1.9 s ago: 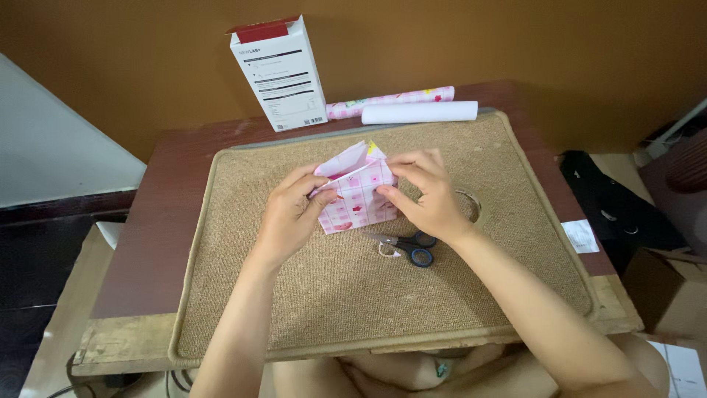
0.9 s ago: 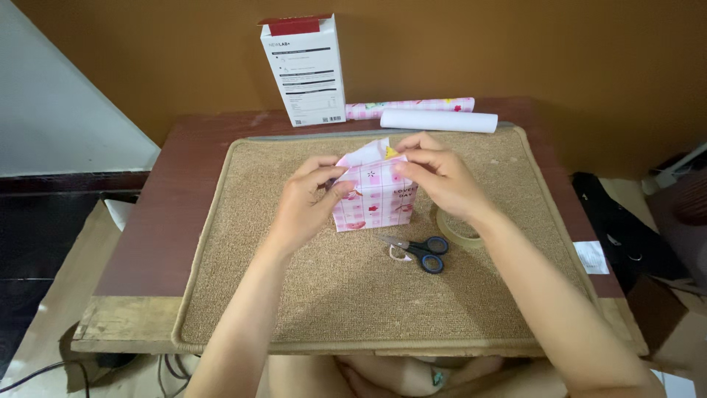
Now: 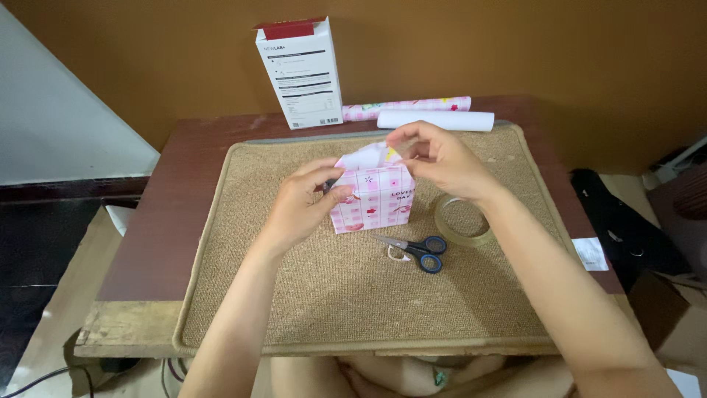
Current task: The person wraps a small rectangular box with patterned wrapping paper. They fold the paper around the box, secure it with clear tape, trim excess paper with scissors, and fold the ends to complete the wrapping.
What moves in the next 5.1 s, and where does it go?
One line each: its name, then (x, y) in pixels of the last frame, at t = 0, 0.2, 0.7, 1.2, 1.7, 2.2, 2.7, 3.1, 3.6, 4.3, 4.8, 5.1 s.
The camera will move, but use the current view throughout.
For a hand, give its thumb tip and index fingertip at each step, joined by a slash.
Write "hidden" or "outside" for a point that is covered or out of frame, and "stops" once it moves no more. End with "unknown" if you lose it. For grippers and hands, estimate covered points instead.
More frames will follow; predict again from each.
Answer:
left hand: (350, 193)/(348, 174) (349, 193)/(348, 173) (350, 190)/(334, 145) (350, 193)/(346, 184) (348, 194)/(347, 192) (345, 192)/(346, 191) (344, 190)/(341, 179) (346, 188)/(339, 157) (355, 183)/(357, 169) (349, 184)/(366, 166) (353, 206)/(369, 181) (350, 198)/(370, 180)
right hand: (399, 165)/(392, 145) (394, 169)/(388, 142) (398, 168)/(388, 158) (406, 161)/(411, 154) (399, 183)/(401, 178) (397, 178)/(397, 178) (396, 184)/(390, 170) (391, 176)/(388, 129) (387, 177)/(380, 170) (389, 176)/(374, 168) (398, 209)/(376, 186) (395, 204)/(376, 186)

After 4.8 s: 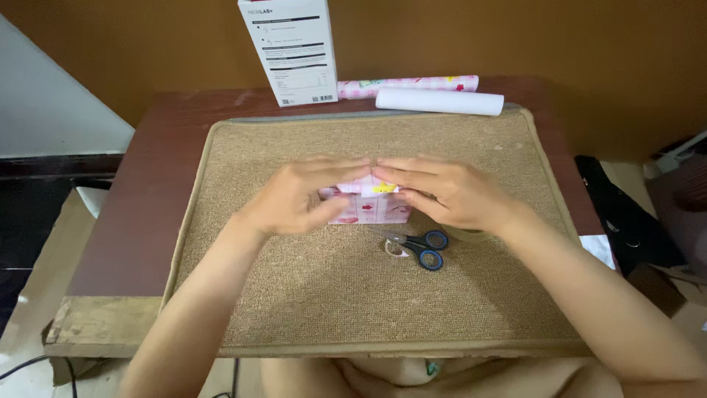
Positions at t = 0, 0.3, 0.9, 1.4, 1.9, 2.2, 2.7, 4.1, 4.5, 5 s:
box wrapped in pink patterned paper: (368, 200) (368, 199) (365, 195) (367, 189) (365, 197) (367, 232) (360, 246) (362, 264) (365, 267) (365, 269)
black and blue scissors: (419, 244) (419, 244) (419, 244) (422, 245) (435, 251) (457, 194) (442, 195) (418, 202) (416, 207) (420, 210)
left hand: (348, 198)/(367, 170) (346, 189)/(368, 169) (353, 191)/(358, 160) (345, 186)/(356, 164) (344, 186)/(353, 166) (354, 198)/(360, 175) (353, 202)/(358, 183) (362, 216)/(364, 200) (365, 221)/(366, 202) (366, 222)/(371, 205)
right hand: (397, 201)/(374, 175) (394, 195)/(374, 176) (395, 182)/(377, 169) (434, 257)/(424, 236) (449, 264)/(436, 246) (488, 230)/(475, 181) (468, 222)/(449, 189) (447, 221)/(429, 203) (443, 222)/(426, 207) (445, 226)/(430, 211)

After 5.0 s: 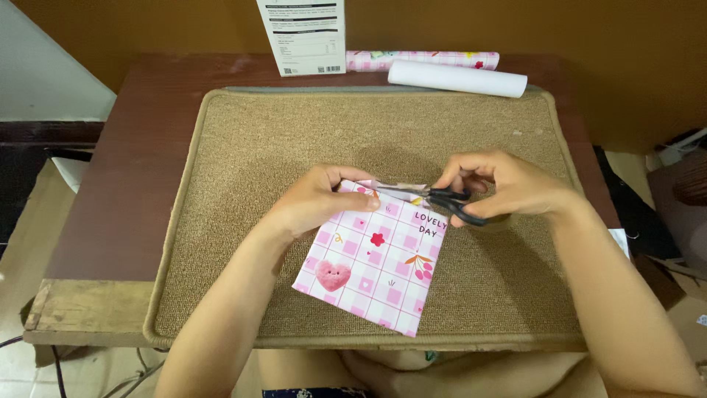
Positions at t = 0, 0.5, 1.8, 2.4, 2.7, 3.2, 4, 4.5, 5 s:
box wrapped in pink patterned paper: (371, 256) (371, 248) (372, 250) (382, 197) (377, 197) (379, 195) (381, 197) (375, 204) (381, 199)
black and blue scissors: (435, 197) (442, 189) (444, 188) (428, 212) stops
left hand: (375, 207)/(378, 189) (372, 202)/(376, 185) (375, 202)/(378, 184) (361, 182)/(364, 154) (361, 197)/(367, 173) (359, 195)/(373, 179) (375, 195)/(375, 161) (358, 193)/(354, 174) (355, 197)/(363, 168)
right hand: (457, 214)/(442, 197) (462, 214)/(444, 189) (446, 204)/(439, 190) (422, 168)/(414, 115) (400, 194)/(388, 173) (401, 193)/(387, 182) (391, 198)/(387, 163) (386, 197)/(371, 173) (400, 197)/(393, 165)

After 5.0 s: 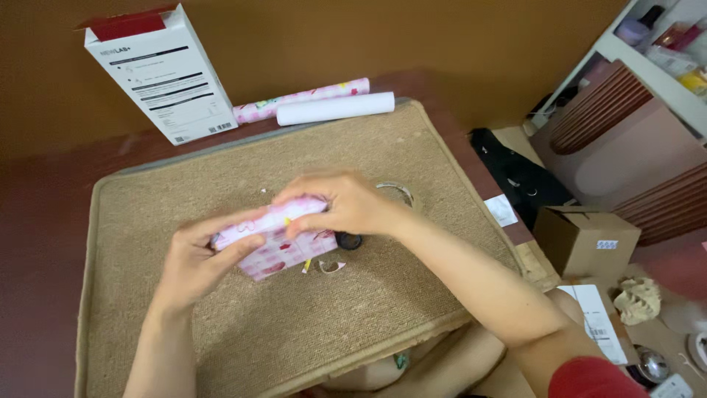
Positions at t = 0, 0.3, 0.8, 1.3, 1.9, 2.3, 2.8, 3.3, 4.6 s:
box wrapped in pink patterned paper: (279, 239) (259, 223) (259, 223) (256, 224) (250, 221) (231, 235) (236, 235) (241, 232) (237, 178)
small piece of clear tape: hidden hidden hidden hidden (301, 173) (220, 205) (221, 202) hidden hidden
left hand: (257, 244)/(257, 216) (238, 231)/(233, 203) (238, 228)/(234, 202) (236, 230)/(233, 202) (232, 219)/(229, 193) (225, 217)/(221, 191) (227, 218)/(222, 192) (229, 222)/(226, 194) (170, 191)/(203, 175)
right hand: (293, 232)/(277, 206) (386, 120)/(379, 115) (396, 140)/(393, 138) (397, 137)/(398, 138) (308, 170)/(313, 167) (221, 213)/(233, 199) (224, 202)/(217, 183) (225, 196)/(234, 181) (286, 201)/(275, 196)

